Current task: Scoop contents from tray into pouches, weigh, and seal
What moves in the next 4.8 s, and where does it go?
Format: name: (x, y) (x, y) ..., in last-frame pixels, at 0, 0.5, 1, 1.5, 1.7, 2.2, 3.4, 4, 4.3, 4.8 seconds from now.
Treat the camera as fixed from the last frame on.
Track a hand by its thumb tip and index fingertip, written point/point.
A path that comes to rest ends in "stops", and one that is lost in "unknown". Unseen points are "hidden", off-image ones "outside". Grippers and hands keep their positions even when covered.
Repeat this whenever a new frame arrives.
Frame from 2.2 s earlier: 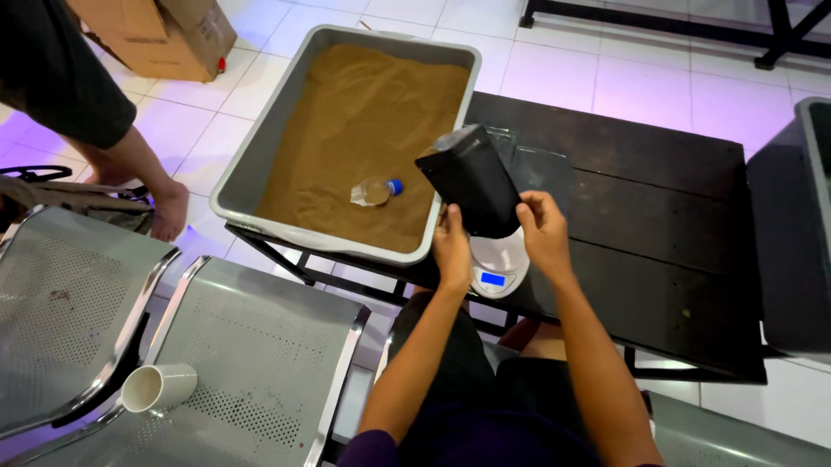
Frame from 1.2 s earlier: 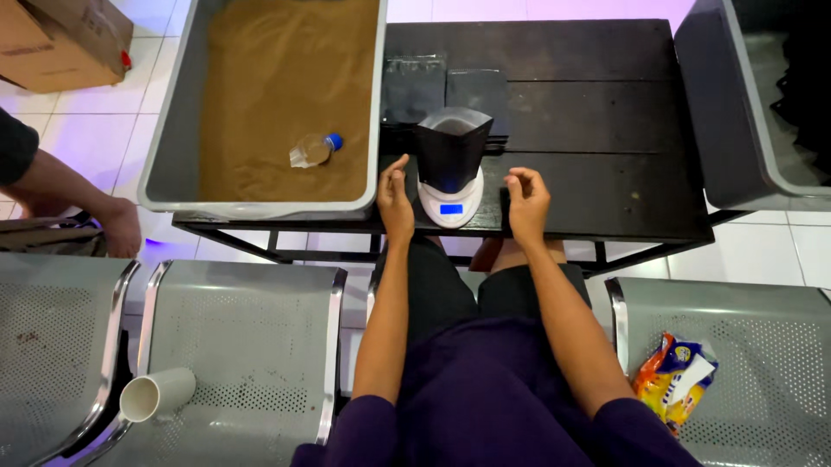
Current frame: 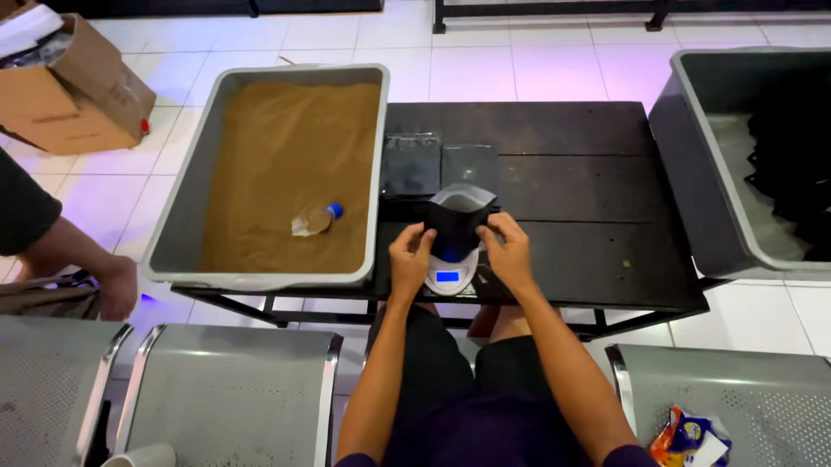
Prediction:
black stand-up pouch: (457, 223) (527, 220) (542, 227) (539, 233) (542, 234) (541, 235) (540, 236) (564, 224) (720, 180) outside
left hand: (432, 232)/(429, 226) (493, 219)/(493, 217) (542, 239)/(526, 205) (538, 225)/(536, 215) (540, 224)/(540, 211) (547, 220)/(548, 215) (535, 217)/(543, 209) (553, 211)/(561, 200) (709, 168)/(732, 155) outside
right hand: (478, 227)/(479, 222) (555, 217)/(558, 226) (540, 239)/(558, 207) (549, 227)/(559, 221) (543, 224)/(552, 215) (551, 218)/(557, 215) (557, 216)/(558, 211) (545, 250)/(582, 215) (667, 189)/(755, 157) outside

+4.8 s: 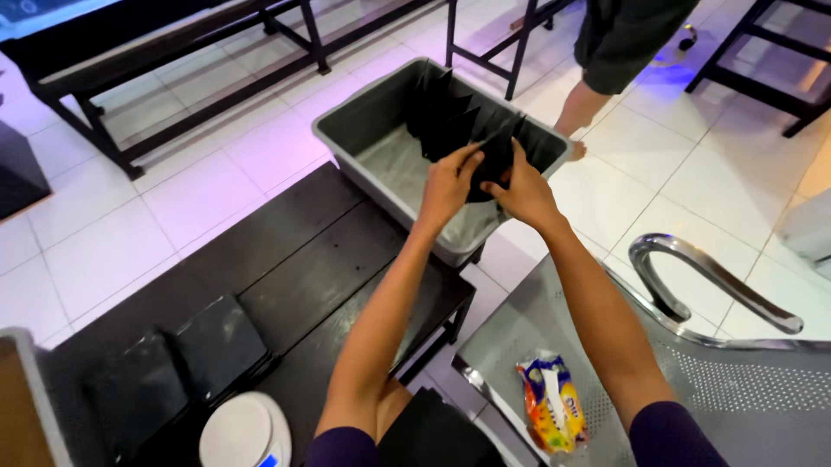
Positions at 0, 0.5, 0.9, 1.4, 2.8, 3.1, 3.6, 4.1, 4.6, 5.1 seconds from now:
black stand-up pouch: (491, 162) (508, 173) (510, 175) (501, 178) hidden hidden hidden hidden hidden hidden
black stand-up pouch: (221, 344) (221, 344) (221, 344) (221, 344) (209, 340) (230, 336) (244, 371) (231, 405) (231, 399) (233, 415)
left hand: (482, 152)/(486, 141) (502, 167)/(504, 161) (500, 160)/(508, 152) (495, 181)/(489, 164) (194, 453)/(190, 436) (195, 445)/(166, 430) (191, 447)/(191, 439) (247, 444)/(228, 429) (266, 431)/(265, 431) (267, 435)/(270, 445)
right hand: (480, 188)/(511, 141) (500, 189)/(515, 160) (498, 191)/(501, 177) (500, 189)/(498, 191) (216, 380)/(216, 376) (243, 333)/(243, 335) (294, 354)/(296, 341) outside/(236, 431) (268, 430)/(253, 422) (276, 423)/(267, 424)

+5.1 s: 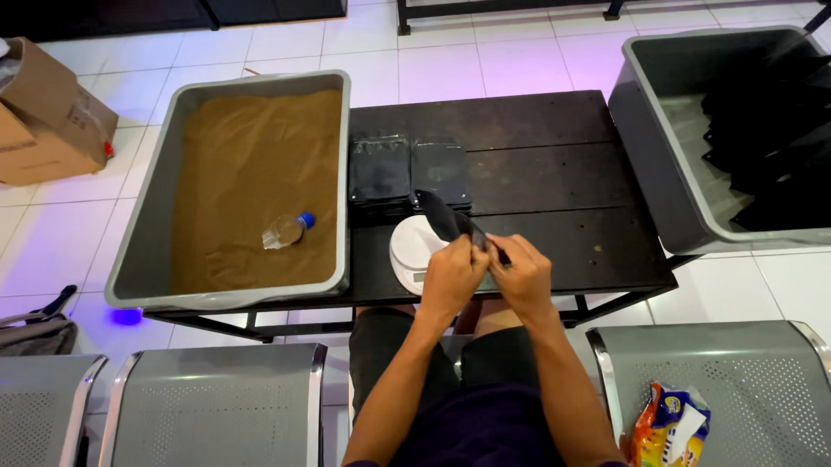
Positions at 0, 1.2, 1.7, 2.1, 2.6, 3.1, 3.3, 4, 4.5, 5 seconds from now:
black stand-up pouch: (452, 221) (491, 226) (502, 240) (500, 233) (461, 196) (175, 185) (147, 206) (137, 212) (209, 208) (232, 203)
cut plastic bottle scoop with blue cap: (287, 231) (287, 231) (287, 231) (287, 231) (287, 231) (287, 231) (281, 228) (261, 202) hidden hidden
left hand: (477, 247)/(473, 256) (436, 202)/(427, 187) (436, 219)/(441, 221) (460, 241)/(440, 192) (471, 227)/(463, 156) (226, 197)/(144, 155) (181, 205)/(104, 185) (161, 208)/(100, 198) (213, 193)/(157, 169) (273, 231)/(205, 163)
right hand: (490, 244)/(484, 239) (519, 270)/(520, 282) (527, 268)/(527, 244) (516, 261)/(523, 225) (477, 202)/(485, 189) (316, 206)/(302, 190) (312, 228)/(297, 205) (290, 201)/(276, 180) (256, 208)/(254, 198) (259, 219)/(258, 208)

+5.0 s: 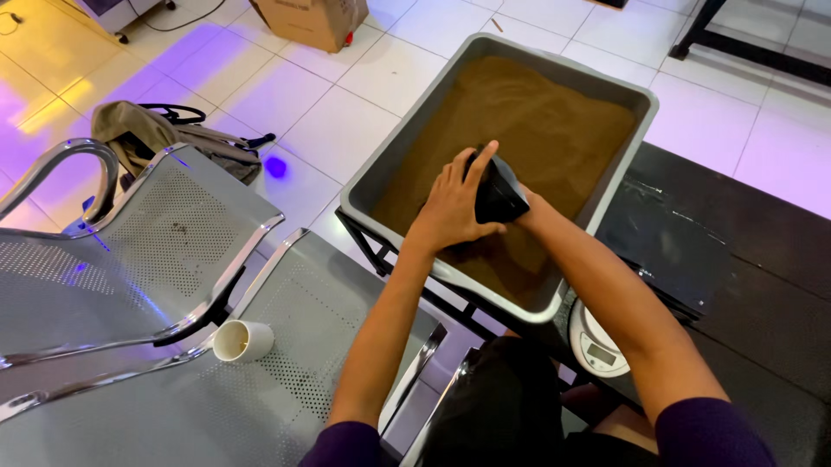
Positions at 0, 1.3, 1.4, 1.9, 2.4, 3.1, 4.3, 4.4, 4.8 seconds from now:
black stand-up pouch: (491, 192) (482, 191) (482, 190) (464, 167) (473, 172) (481, 185) stops
cut plastic bottle scoop with blue cap: hidden (537, 149) (542, 143) (488, 222) (554, 161) (530, 142) (568, 147) (564, 139) (521, 142)
left hand: (501, 233)/(494, 142) (489, 230)/(486, 147) (488, 228)/(484, 145) (482, 192)/(448, 121) (486, 205)/(461, 129) (489, 221)/(478, 143) (491, 209)/(477, 139) (492, 213)/(481, 141) (491, 217)/(479, 141)
right hand: (477, 200)/(478, 188) (570, 159)/(553, 136) (578, 155)/(561, 131) (515, 216)/(513, 215) (574, 177)/(564, 151) (571, 150)/(553, 127) (605, 164)/(589, 133) (604, 154)/(584, 127) (558, 149)/(539, 127)

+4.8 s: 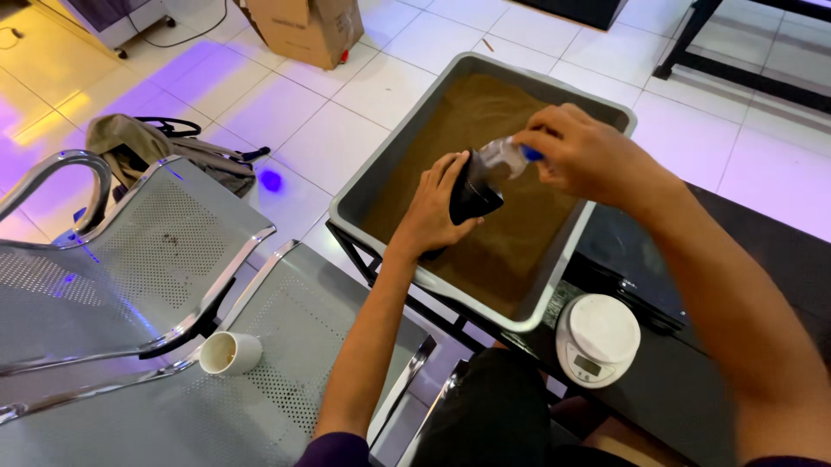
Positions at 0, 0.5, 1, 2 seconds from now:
black stand-up pouch: (470, 195) (451, 174) (456, 175) (460, 180)
cut plastic bottle scoop with blue cap: (505, 156) (481, 235) (522, 179) (530, 137)
left hand: (479, 228)/(467, 154) (471, 197)/(435, 132) (475, 204)/(442, 135) (474, 205)/(448, 140)
right hand: (541, 162)/(523, 141) (488, 249)/(491, 236) (544, 192)/(533, 170) (556, 150)/(546, 124)

